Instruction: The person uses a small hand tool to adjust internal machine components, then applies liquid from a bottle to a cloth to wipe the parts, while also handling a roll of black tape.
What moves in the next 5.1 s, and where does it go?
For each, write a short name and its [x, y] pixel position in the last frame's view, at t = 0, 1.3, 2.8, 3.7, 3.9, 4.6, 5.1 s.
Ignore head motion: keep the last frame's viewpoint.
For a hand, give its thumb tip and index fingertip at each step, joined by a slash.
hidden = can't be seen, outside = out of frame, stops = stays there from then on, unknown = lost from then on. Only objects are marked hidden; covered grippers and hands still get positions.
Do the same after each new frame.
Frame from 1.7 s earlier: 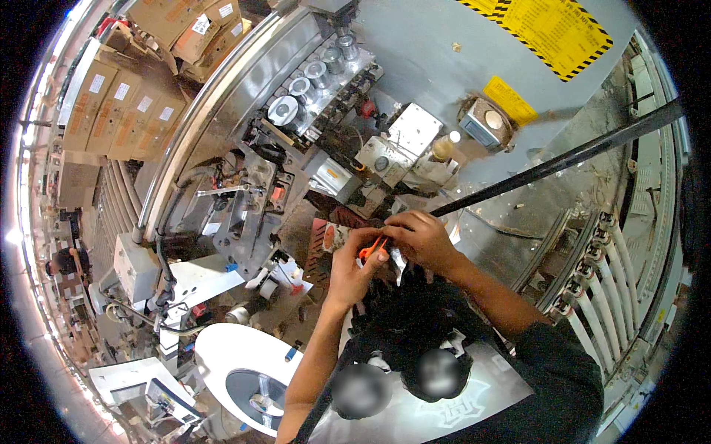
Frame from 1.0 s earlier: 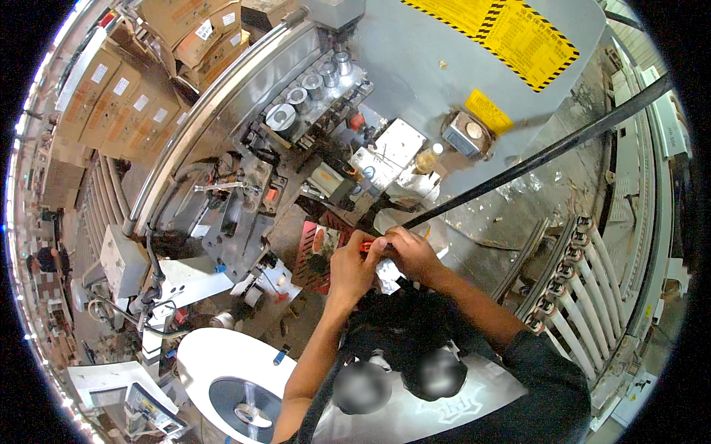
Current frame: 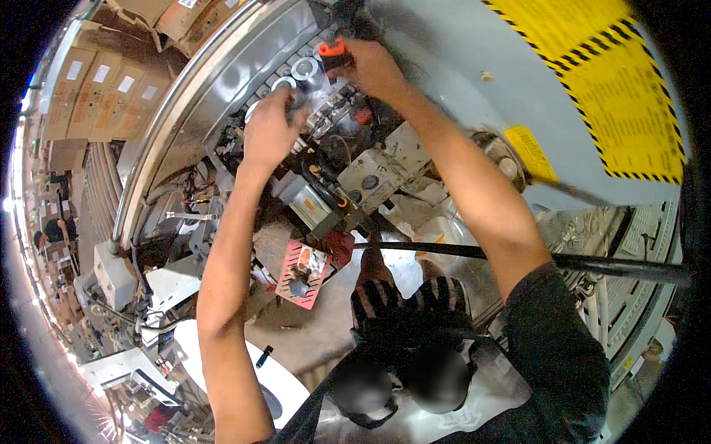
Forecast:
left hand: [309, 108]/[294, 97] [352, 98]/[345, 86] [280, 105]/[272, 94] [289, 105]/[274, 87] stops
right hand: [334, 74]/[333, 48] [325, 59]/[316, 44] [301, 76]/[280, 58] [294, 74]/[282, 62] stops

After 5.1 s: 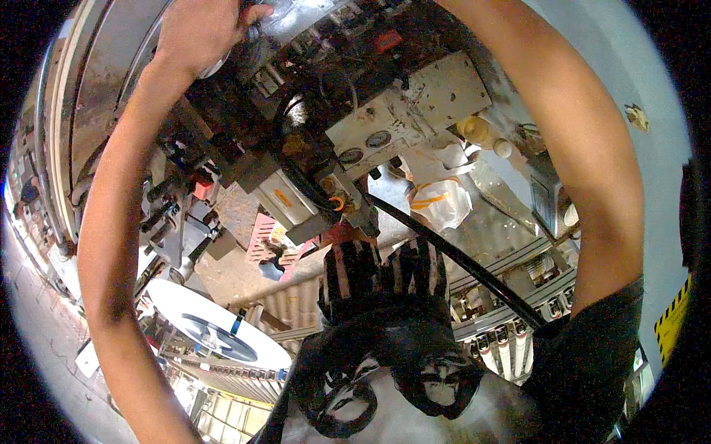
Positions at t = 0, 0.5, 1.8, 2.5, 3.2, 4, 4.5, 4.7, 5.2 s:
orange and black utility knife: hidden hidden hidden [448, 15] [339, 337] [258, 347] [254, 339] [252, 335] [263, 323]
left hand: [262, 11]/outside [254, 16]/outside [266, 0]/outside [229, 64]/[259, 59] [344, 350]/[345, 331] [261, 381]/[252, 362] [117, 359]/[114, 361] [109, 348]/[107, 350] [113, 344]/[109, 345]
right hand: outside outside outside [382, 38]/outside [359, 349]/[348, 322] [290, 345]/[280, 314] [242, 339]/[250, 332] [240, 335]/[248, 329] [254, 325]/[265, 318]

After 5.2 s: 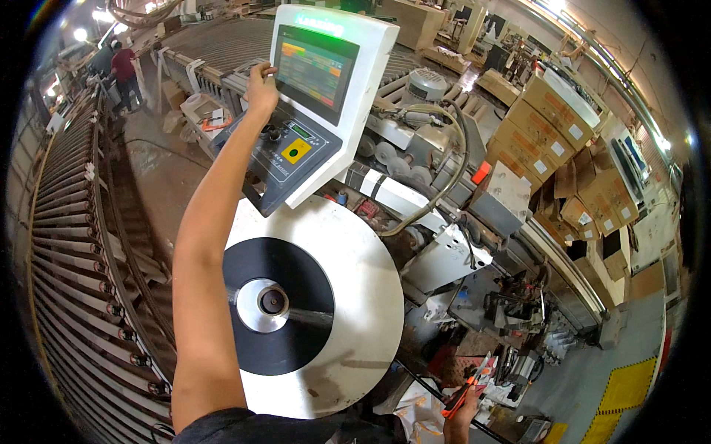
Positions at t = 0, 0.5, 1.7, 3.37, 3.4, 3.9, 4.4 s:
orange and black utility knife: [465, 390] [470, 394] [556, 315] [561, 315] [561, 315] [563, 317] [566, 321]
left hand: [269, 77]/[268, 65] [407, 160]/[406, 152] [557, 320]/[558, 306] [559, 320]/[562, 310] [559, 320]/[563, 310] [564, 321]/[567, 311] [564, 326]/[568, 316]
right hand: [476, 385]/[459, 389] [481, 389]/[477, 384] [545, 329]/[548, 325] [537, 333]/[544, 325] [540, 333]/[546, 327] [543, 343]/[547, 338] [541, 330]/[551, 331]

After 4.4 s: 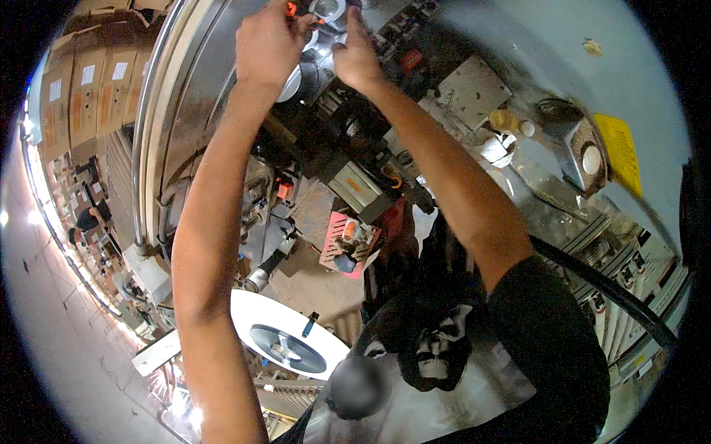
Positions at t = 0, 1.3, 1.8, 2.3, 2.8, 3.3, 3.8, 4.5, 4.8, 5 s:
orange and black utility knife: [300, 13] [290, 27] [288, 27] [294, 54] outside outside outside outside outside outside
left hand: [315, 17]/[289, 5] [307, 28]/[279, 23] [304, 29]/[277, 23] [295, 54]/[278, 46] outside outside outside outside outside outside
right hand: [337, 47]/[353, 11] [337, 75]/[332, 44] [344, 52]/[345, 22] [387, 62]/[386, 59] [366, 21]/outside [374, 36]/[361, 14] [369, 18]/outside [371, 23]/outside [369, 46]/[373, 8] [354, 25]/outside

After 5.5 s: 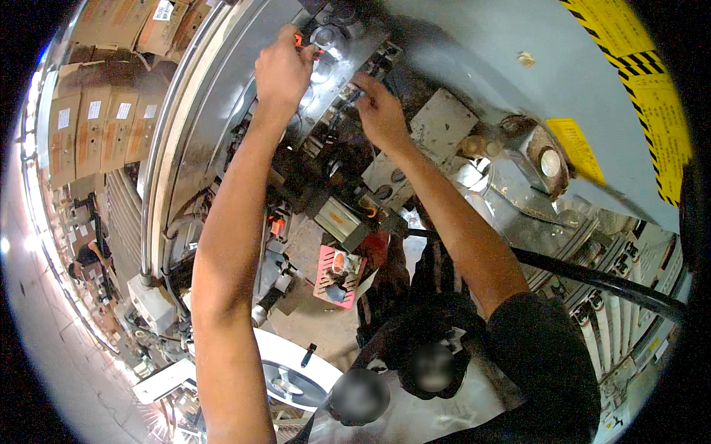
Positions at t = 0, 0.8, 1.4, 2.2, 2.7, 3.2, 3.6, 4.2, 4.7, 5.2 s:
orange and black utility knife: [304, 43] [267, 127] hidden hidden [369, 121] [454, 165] [439, 129] [430, 144] stops
white cloth: [471, 174] [471, 174] [471, 174] [471, 174] [471, 174] [471, 174] [471, 174] [456, 167] [457, 191] [439, 244]
left hand: [312, 47]/[294, 38] [268, 120]/[253, 116] [315, 46]/[301, 44] [311, 46]/[303, 40] [342, 117]/[334, 119] [400, 268]/[392, 253] [387, 289]/[380, 274] [402, 287]/[398, 273] [424, 276]/[416, 248] [428, 216]/[427, 208]
right hand: [362, 99]/[358, 79] [410, 140]/[413, 128] [341, 69]/[346, 45] [347, 84]/[339, 80] [403, 128]/[378, 128] [447, 135]/[444, 141] [427, 131]/[436, 110] [460, 164]/[473, 168] [463, 190]/[472, 180] [448, 222]/[452, 208]

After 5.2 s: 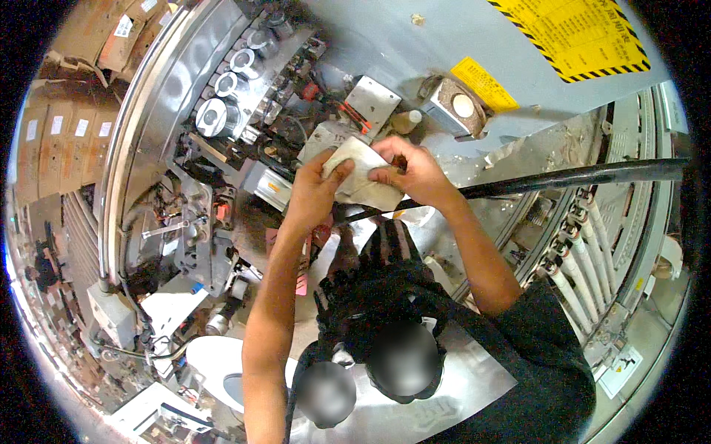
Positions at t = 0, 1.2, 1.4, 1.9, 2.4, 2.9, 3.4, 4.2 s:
white cloth: [362, 174] [266, 149] [236, 141] [245, 138] [254, 159] [269, 160] [273, 153] [283, 149]
clear plastic bottle with white cap: [404, 122] [416, 127] [410, 135] [332, 133] [317, 120] [310, 110] [305, 105] [309, 104]
left hand: [353, 163]/[352, 162] [250, 141]/[250, 132] [238, 148]/[236, 138] [257, 124]/[256, 120] [267, 140]/[267, 125] [274, 139]/[279, 126] [274, 134]/[282, 124] [279, 134]/[283, 124]
right hand: [375, 171]/[376, 159] [403, 118]/[422, 119] [401, 130]/[422, 131] [338, 156]/[339, 117] [337, 132]/[334, 102] [333, 115]/[322, 90] [329, 105]/[308, 89] [332, 106]/[320, 86]

